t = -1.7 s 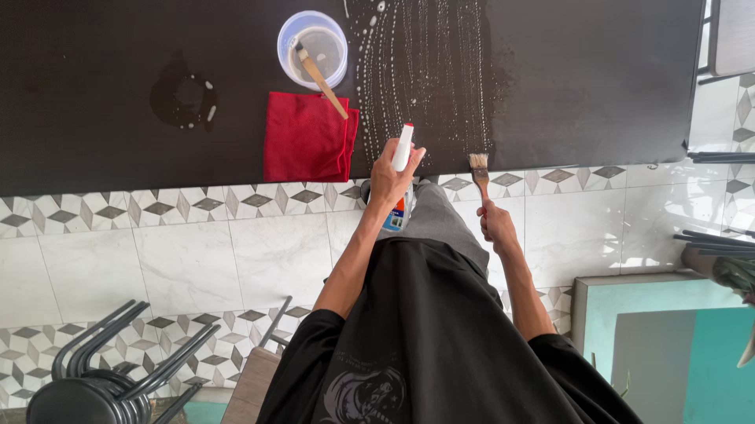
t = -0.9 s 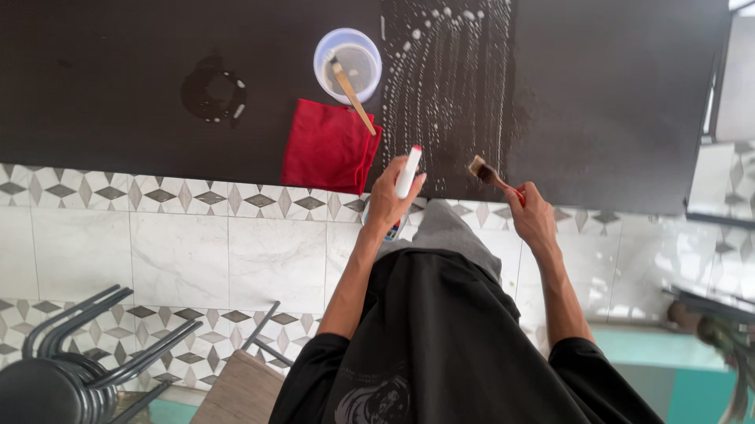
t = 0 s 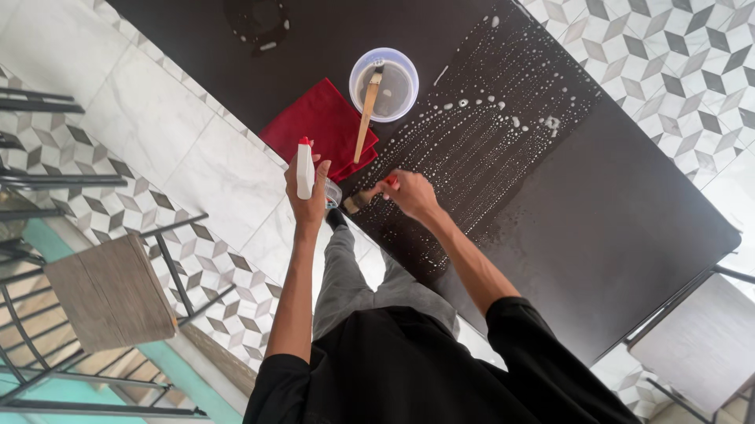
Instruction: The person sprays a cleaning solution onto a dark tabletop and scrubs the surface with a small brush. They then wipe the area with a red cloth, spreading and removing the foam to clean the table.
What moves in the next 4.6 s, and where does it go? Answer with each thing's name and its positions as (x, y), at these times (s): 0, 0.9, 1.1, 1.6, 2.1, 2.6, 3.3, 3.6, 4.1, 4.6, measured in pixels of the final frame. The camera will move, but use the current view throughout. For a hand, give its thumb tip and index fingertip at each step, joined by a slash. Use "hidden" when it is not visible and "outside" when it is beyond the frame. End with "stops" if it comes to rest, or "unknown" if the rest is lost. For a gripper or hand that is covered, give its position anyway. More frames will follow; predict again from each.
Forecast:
spray bottle with white head and red nozzle: (309, 179) (315, 177) (318, 178) (313, 186) (316, 185) (313, 185) (313, 186) (315, 184) (324, 188) (323, 188)
brush with red-tipped handle: (369, 194) outside (525, 7) (448, 91) (364, 217) (386, 196) (522, 28) (519, 48) (438, 164) (369, 255)
left hand: (330, 164)/(308, 143) (333, 157)/(323, 151) (335, 157)/(320, 147) (330, 164)/(318, 156) (333, 166)/(314, 149) (330, 167)/(310, 151) (331, 167)/(312, 150) (333, 167)/(313, 150) (342, 175)/(325, 157) (342, 176)/(335, 165)
right hand: (379, 183)/(385, 185) outside (528, 11)/(533, 17) (447, 118)/(452, 120) (371, 240)/(370, 230) (403, 193)/(400, 193) (538, 19)/(542, 21) (515, 65)/(519, 59) (436, 183)/(440, 185) (370, 275)/(375, 265)

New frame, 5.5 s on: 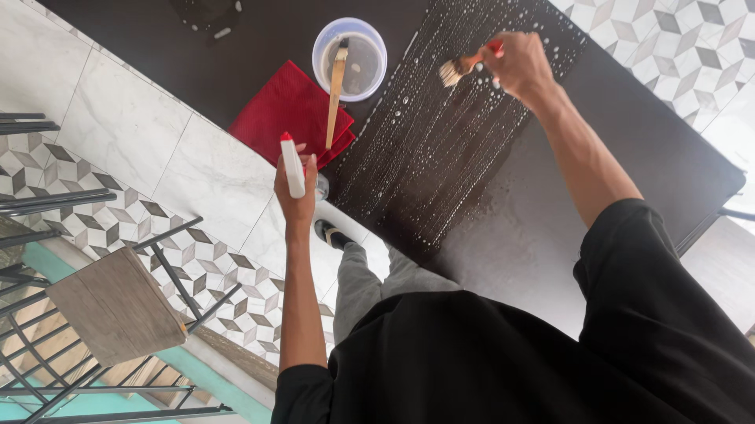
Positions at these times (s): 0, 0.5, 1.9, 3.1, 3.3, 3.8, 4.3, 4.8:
spray bottle with white head and red nozzle: (296, 175) (295, 176) (301, 177) (302, 172) (306, 172) stops
brush with red-tipped handle: (468, 64) hidden (397, 235) (542, 30) (505, 89) (411, 236) (406, 253) (515, 113)
left hand: (313, 158)/(303, 147) (313, 157)/(303, 147) (314, 163)/(310, 155) (318, 155)/(312, 148) (320, 158)/(315, 151) (330, 165)/(326, 158) (327, 168)/(324, 159) (327, 160)/(323, 151)
right hand: (484, 50)/(488, 52) outside (410, 239)/(413, 231) (538, 49)/(545, 41) (503, 112)/(507, 101) (412, 255)/(416, 250) (418, 255)/(419, 248) (533, 106)/(532, 106)

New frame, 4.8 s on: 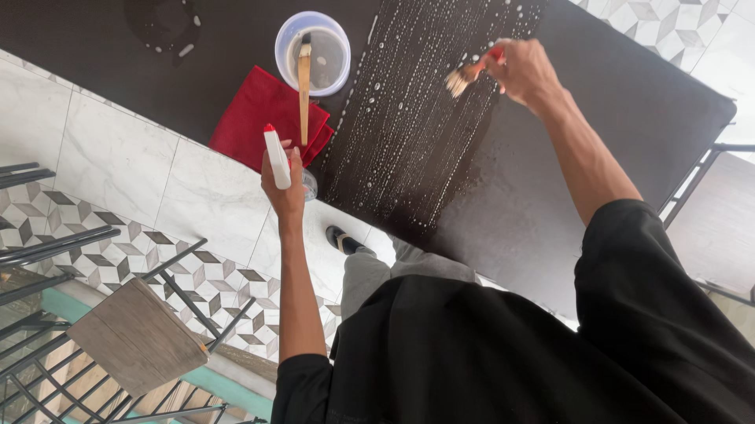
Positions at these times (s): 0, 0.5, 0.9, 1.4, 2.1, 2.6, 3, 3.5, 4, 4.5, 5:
spray bottle with white head and red nozzle: (281, 167) (281, 163) (285, 163) (294, 170) (292, 171) (292, 170) (297, 168) (287, 169) (295, 180) (301, 182) (298, 193)
brush with red-tipped handle: (473, 72) (478, 68) (482, 65) (412, 226) (427, 222) (517, 47) (511, 64) (504, 83) (436, 199) (406, 256) (413, 258)
left hand: (295, 153)/(289, 145) (295, 145)/(290, 138) (300, 148)/(296, 142) (308, 156)/(304, 151) (308, 157)/(305, 153) (308, 153)/(304, 147) (312, 154)/(308, 146) (304, 154)/(301, 150) (312, 168)/(308, 170) (318, 175)/(311, 177) (318, 184)/(307, 180)
right hand: (488, 60)/(489, 61) outside (482, 90)/(488, 83) (414, 247)/(419, 241) (439, 219)/(439, 216) (534, 41)/(536, 44) unknown

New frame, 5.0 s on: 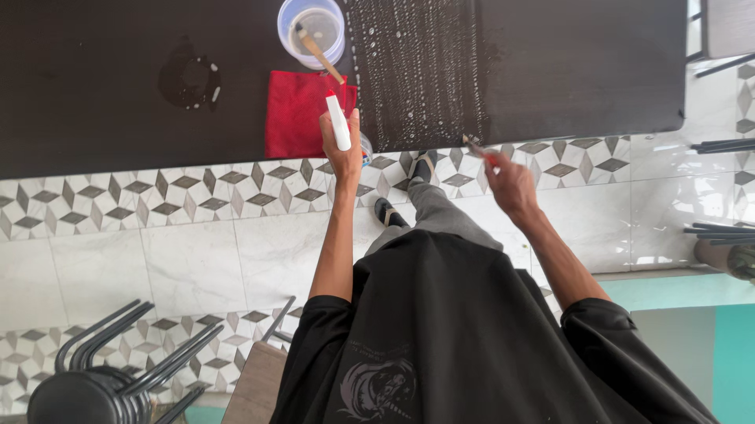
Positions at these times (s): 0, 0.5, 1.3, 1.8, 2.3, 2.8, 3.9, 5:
brush with red-tipped handle: (480, 152) (399, 141) (501, 137) (496, 122) (420, 130) (396, 119) (501, 92) (398, 95)
right hand: (485, 166)/(488, 159) (413, 138)/(411, 140) (520, 135)/(520, 139) (500, 123)/(507, 128) (406, 139)/(416, 138) (411, 112)/(411, 114) (515, 81)/(520, 86) (411, 88)/(414, 94)

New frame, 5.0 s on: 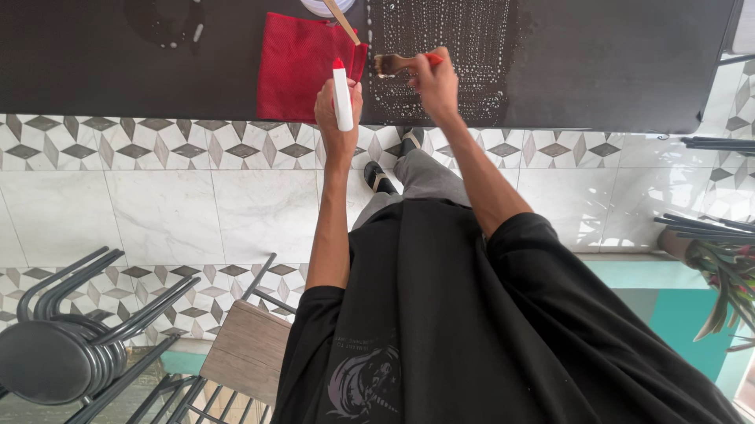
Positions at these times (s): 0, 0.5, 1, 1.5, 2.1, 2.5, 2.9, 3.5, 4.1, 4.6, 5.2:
spray bottle with white head and red nozzle: (343, 104) (343, 109) (348, 108) (349, 108) (350, 100) (354, 94) (357, 92) (358, 97) (355, 91) stops
brush with red-tipped handle: (406, 62) (512, 70) (543, 45) (464, 44) (414, 29) (503, 40) (555, 23) (450, 19) (435, 16) (539, 11) outside
left hand: (361, 88)/(353, 89) (352, 88)/(350, 91) (354, 86)/(353, 90) (354, 84)/(351, 88) (360, 85)/(354, 86) (362, 81)/(358, 84) (367, 79)/(361, 83) (367, 82)/(362, 86) (369, 80)/(362, 79) stops
right hand: (421, 57)/(424, 64) (539, 66)/(538, 75) (556, 33)/(563, 44) (443, 49)/(455, 44) (434, 14)/(436, 22) (532, 29)/(528, 36) (573, 7)/(580, 16) (425, 27)/(438, 17) (456, 7)/(462, 16) outside/(577, 5) (451, 3)/outside

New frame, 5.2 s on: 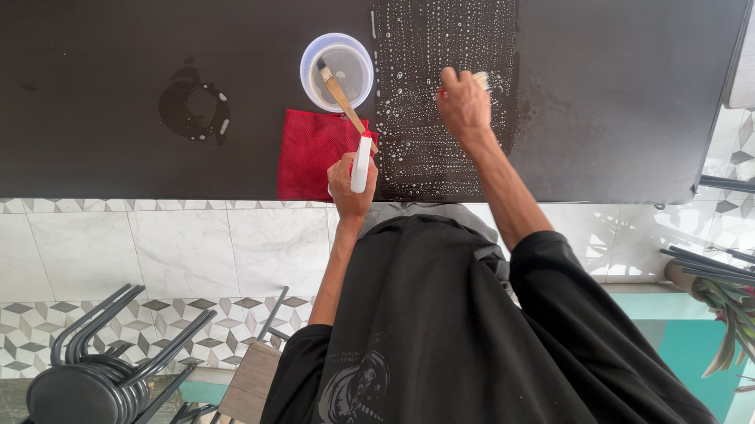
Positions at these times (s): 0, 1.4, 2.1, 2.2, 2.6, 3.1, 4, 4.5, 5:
spray bottle with white head and red nozzle: (361, 166) (365, 155) (371, 150) (372, 149) (367, 162) stops
brush with red-tipped handle: (466, 85) (466, 62) (542, 38) (518, 35) (423, 46) (408, 28) (505, 29) (552, 3) (451, 26)
left hand: (373, 161)/(366, 160) (374, 145)/(368, 145) (380, 144)/(371, 145) (380, 145)/(372, 145) (373, 149)/(369, 152) stops
right hand: (442, 87)/(450, 84) (491, 51)/(493, 60) (549, 29)/(558, 36) (513, 40)/(523, 41) (417, 47)/(428, 42) (414, 7)/(418, 10) (534, 16)/(535, 22) outside (432, 29)/(441, 25)

